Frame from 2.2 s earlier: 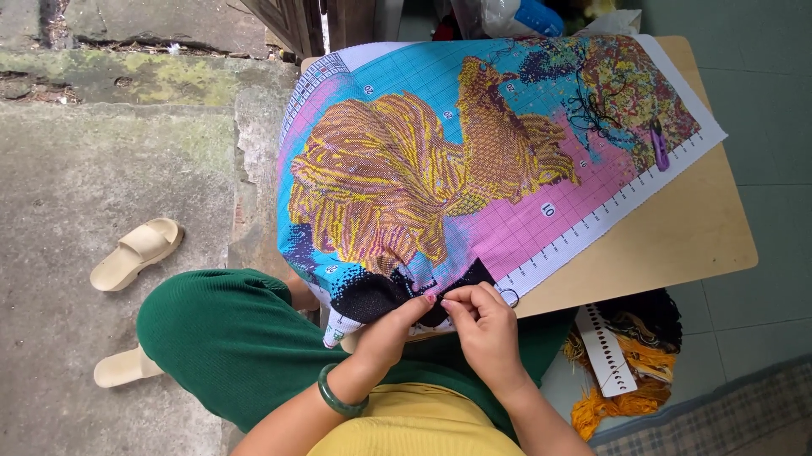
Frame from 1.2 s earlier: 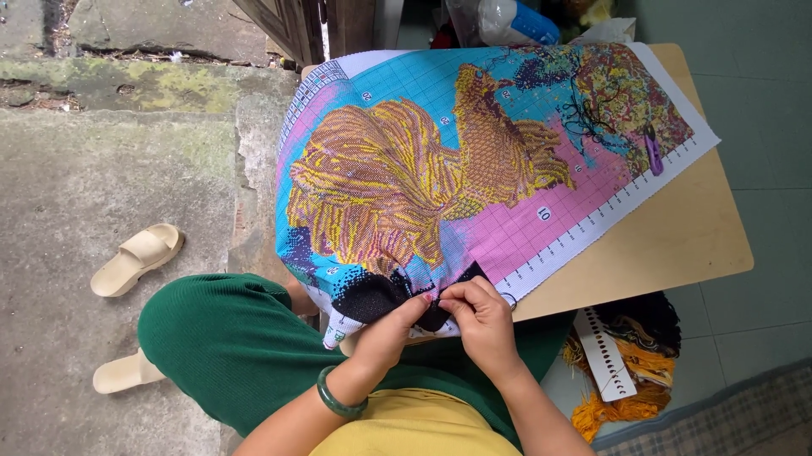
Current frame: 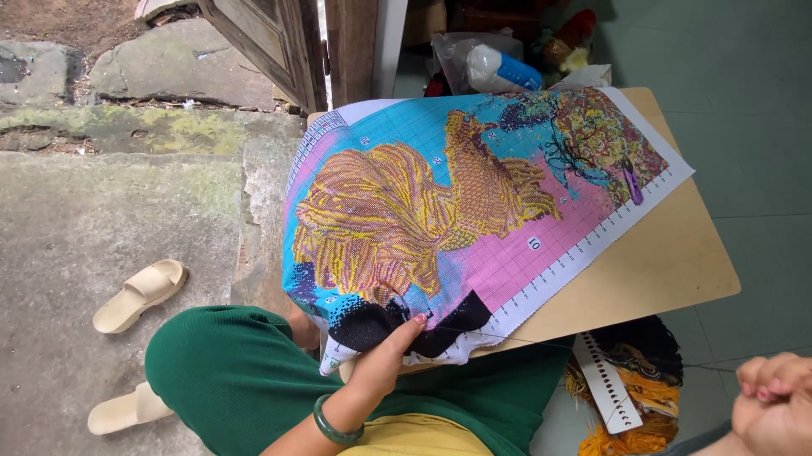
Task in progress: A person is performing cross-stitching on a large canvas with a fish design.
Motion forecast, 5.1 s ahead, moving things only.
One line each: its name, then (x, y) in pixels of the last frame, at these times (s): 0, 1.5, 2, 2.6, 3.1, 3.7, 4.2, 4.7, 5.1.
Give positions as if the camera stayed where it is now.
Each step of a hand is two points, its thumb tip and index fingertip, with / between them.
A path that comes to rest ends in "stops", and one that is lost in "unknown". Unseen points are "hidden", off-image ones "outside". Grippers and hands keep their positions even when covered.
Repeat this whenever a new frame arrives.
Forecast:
needle with black thread: (741, 372) (434, 338) (434, 336) (436, 338) (435, 334) (435, 332) (487, 349) (720, 388) (438, 357)
left hand: (420, 321)/(425, 310) (428, 330)/(435, 336) (429, 329)/(433, 336) (430, 323)/(442, 323) (426, 316)/(431, 319) (431, 317)/(437, 315) (426, 324)/(431, 311) (423, 336)/(428, 314) (429, 333)/(437, 323)
right hand: outside/(779, 393) (440, 343)/(436, 339) (440, 342)/(436, 339) (438, 340)/(436, 340) (437, 337)/(437, 341) (439, 333)/(449, 330) (547, 365)/(539, 359) (781, 377)/(767, 396) (448, 351)/(440, 345)

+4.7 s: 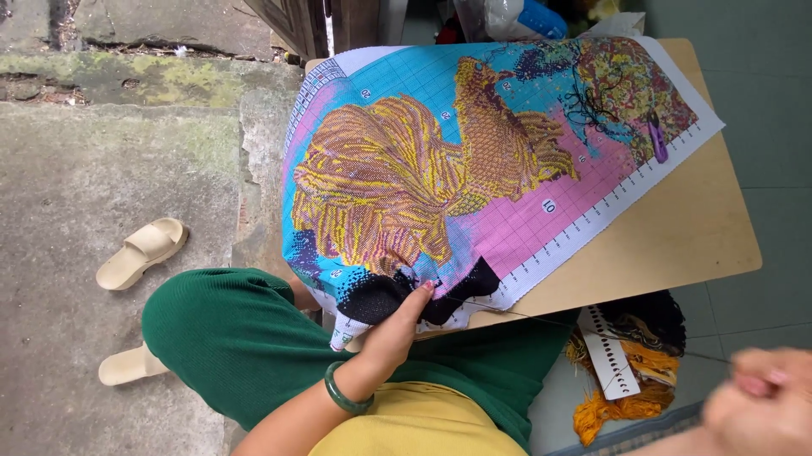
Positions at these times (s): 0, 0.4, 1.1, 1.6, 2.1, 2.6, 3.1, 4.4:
needle with black thread: (733, 364) (442, 324) (448, 304) (446, 302) (444, 301) (440, 289) (732, 342) (447, 302)
left hand: (426, 303)/(433, 281) (433, 300)/(442, 289) (437, 294)/(449, 290) (437, 292)/(448, 288) (435, 288)/(437, 291) (433, 299)/(441, 299) (417, 312)/(424, 280) (433, 294)/(441, 282)
right hand: (803, 356)/(783, 374) (452, 318)/(444, 312) (453, 309)/(448, 304) (451, 307)/(446, 305) (447, 304)/(445, 309) (447, 291)/(451, 271) outside/(797, 369) (454, 307)/(447, 300)

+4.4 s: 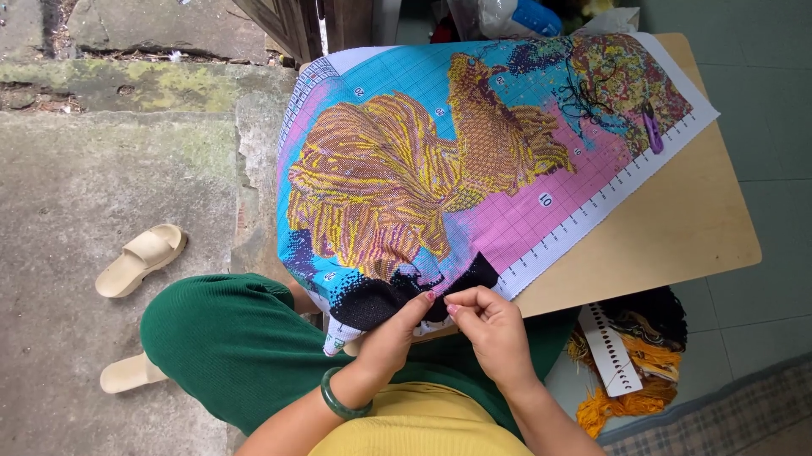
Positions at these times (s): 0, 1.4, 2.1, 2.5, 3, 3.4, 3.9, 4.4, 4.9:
needle with black thread: (444, 303) (441, 300) (434, 293) (689, 340) (481, 305) (441, 304) stops
left hand: (430, 295)/(438, 283) (433, 286)/(436, 288) (427, 295)/(437, 286) (394, 319)/(411, 276) (427, 287)/(428, 273) (431, 293)/(437, 297) (434, 294)/(442, 297) (434, 289)/(438, 293) (433, 286)/(440, 290)
right hand: (451, 308)/(444, 301) (445, 303)/(446, 310) (452, 296)/(441, 296) (766, 324)/(774, 334) (496, 309)/(490, 305) (445, 308)/(442, 301) (447, 306)/(443, 301) stops

